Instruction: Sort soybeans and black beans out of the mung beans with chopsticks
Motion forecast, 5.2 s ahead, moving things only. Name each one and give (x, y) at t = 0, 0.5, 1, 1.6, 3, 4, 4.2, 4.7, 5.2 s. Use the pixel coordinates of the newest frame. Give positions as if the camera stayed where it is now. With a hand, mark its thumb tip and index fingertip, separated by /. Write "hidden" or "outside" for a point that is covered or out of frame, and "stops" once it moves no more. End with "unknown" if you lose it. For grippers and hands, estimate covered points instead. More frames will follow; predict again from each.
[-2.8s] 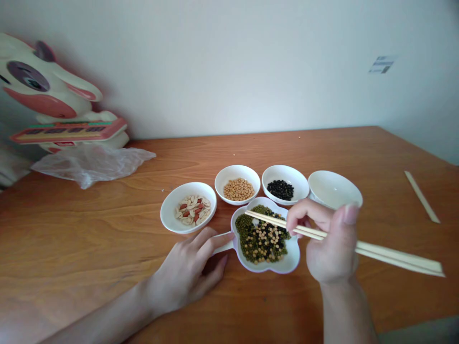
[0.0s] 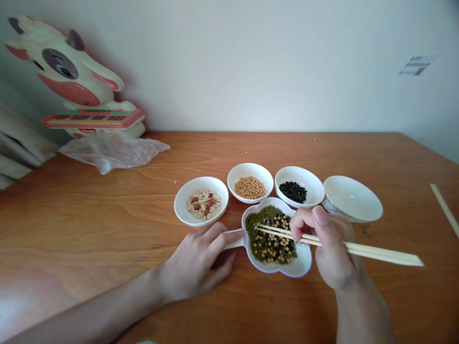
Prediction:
pair of wooden chopsticks: (317, 241) (320, 238) (366, 222) (328, 237) (309, 234) stops
right hand: (316, 212)/(300, 246) (328, 205)/(299, 243) outside/(374, 244) (347, 201)/(305, 240) (315, 205)/(288, 240) stops

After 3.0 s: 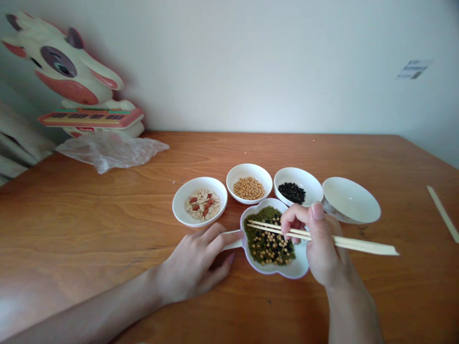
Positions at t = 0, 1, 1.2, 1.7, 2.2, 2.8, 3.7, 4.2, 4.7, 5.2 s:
pair of wooden chopsticks: (307, 235) (308, 236) (308, 236) (306, 235) (307, 236) (307, 235) (386, 244) (381, 259) (365, 249) (350, 250)
right hand: (314, 207)/(286, 241) (317, 208)/(288, 241) (317, 207)/(288, 242) (317, 207)/(287, 241) (315, 206)/(289, 240) (317, 206)/(289, 241) outside/(371, 233) (458, 242)/(336, 247) (420, 223)/(336, 249) (382, 221)/(320, 250)

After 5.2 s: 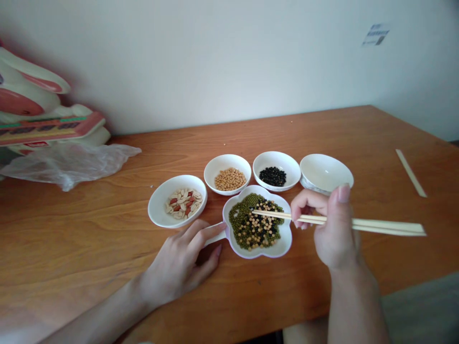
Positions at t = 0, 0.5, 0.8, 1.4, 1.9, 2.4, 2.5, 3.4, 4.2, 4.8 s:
pair of wooden chopsticks: (321, 221) (313, 221) (311, 222) (305, 221) (310, 222) (308, 224) (309, 225) (305, 223) (312, 226) (300, 210)
right hand: (344, 188)/(297, 226) (327, 194)/(292, 230) (318, 192)/(290, 229) (313, 193)/(286, 227) (318, 192)/(290, 230) (317, 196)/(288, 231) (318, 197)/(289, 231) (312, 196)/(287, 227) (332, 199)/(290, 229) (348, 193)/(278, 201)

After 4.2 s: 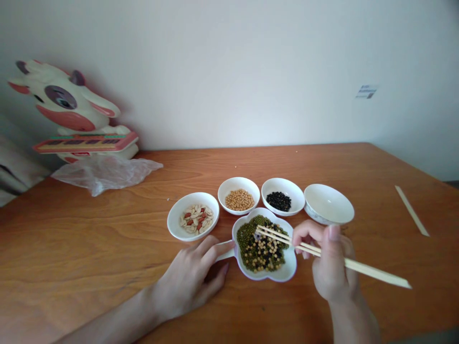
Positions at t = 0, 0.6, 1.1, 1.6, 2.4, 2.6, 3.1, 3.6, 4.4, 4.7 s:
pair of wooden chopsticks: (316, 251) (305, 235) (314, 242) (314, 244) (314, 246) (317, 249) (342, 236) (323, 260) (307, 250) (301, 250)
right hand: (332, 228)/(296, 253) (343, 223)/(285, 225) (340, 222)/(296, 246) (331, 221)/(296, 248) (334, 227)/(297, 249) (338, 228)/(297, 250) (434, 256)/(342, 229) (359, 240)/(305, 264) (318, 229)/(290, 254) (309, 227)/(285, 253)

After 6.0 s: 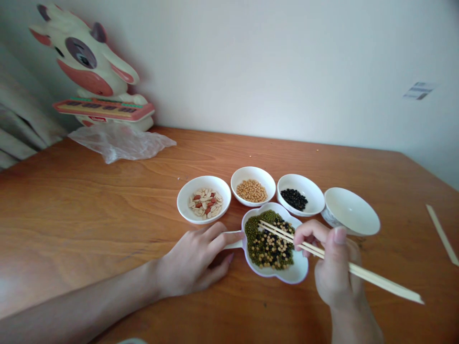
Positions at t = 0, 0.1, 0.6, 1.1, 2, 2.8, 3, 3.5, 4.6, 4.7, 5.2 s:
pair of wooden chopsticks: (320, 253) (321, 254) (322, 255) (320, 253) (330, 263) (320, 253) (322, 253) (326, 259) (339, 266) (348, 272) (393, 262)
right hand: (339, 230)/(298, 254) (341, 232)/(297, 254) (344, 235)/(297, 254) (340, 234)/(295, 252) (346, 238)/(303, 261) (334, 229)/(297, 253) (338, 231)/(299, 254) (349, 237)/(301, 256) (368, 246)/(308, 262) (398, 264)/(314, 264) outside/(384, 247)

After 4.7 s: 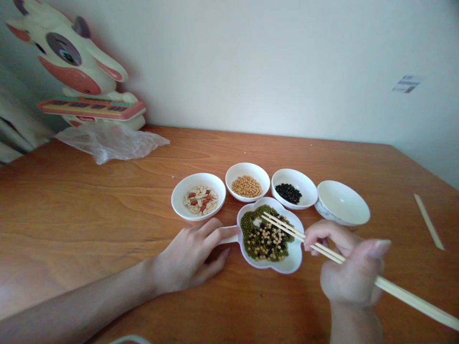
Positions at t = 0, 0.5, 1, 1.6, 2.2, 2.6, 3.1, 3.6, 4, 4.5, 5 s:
pair of wooden chopsticks: (337, 258) (380, 247) (365, 257) (335, 245) (331, 248) (313, 243) (305, 238) (307, 240) (305, 238) (307, 239) (310, 241)
right hand: (382, 248)/(307, 253) outside/(371, 233) (432, 239)/(331, 251) (360, 222)/(306, 245) (350, 223)/(308, 249) (325, 218)/(294, 246) (308, 215)/(290, 241) (313, 216)/(293, 244) (310, 215)/(291, 243) (317, 217)/(291, 243) (320, 218)/(292, 245)

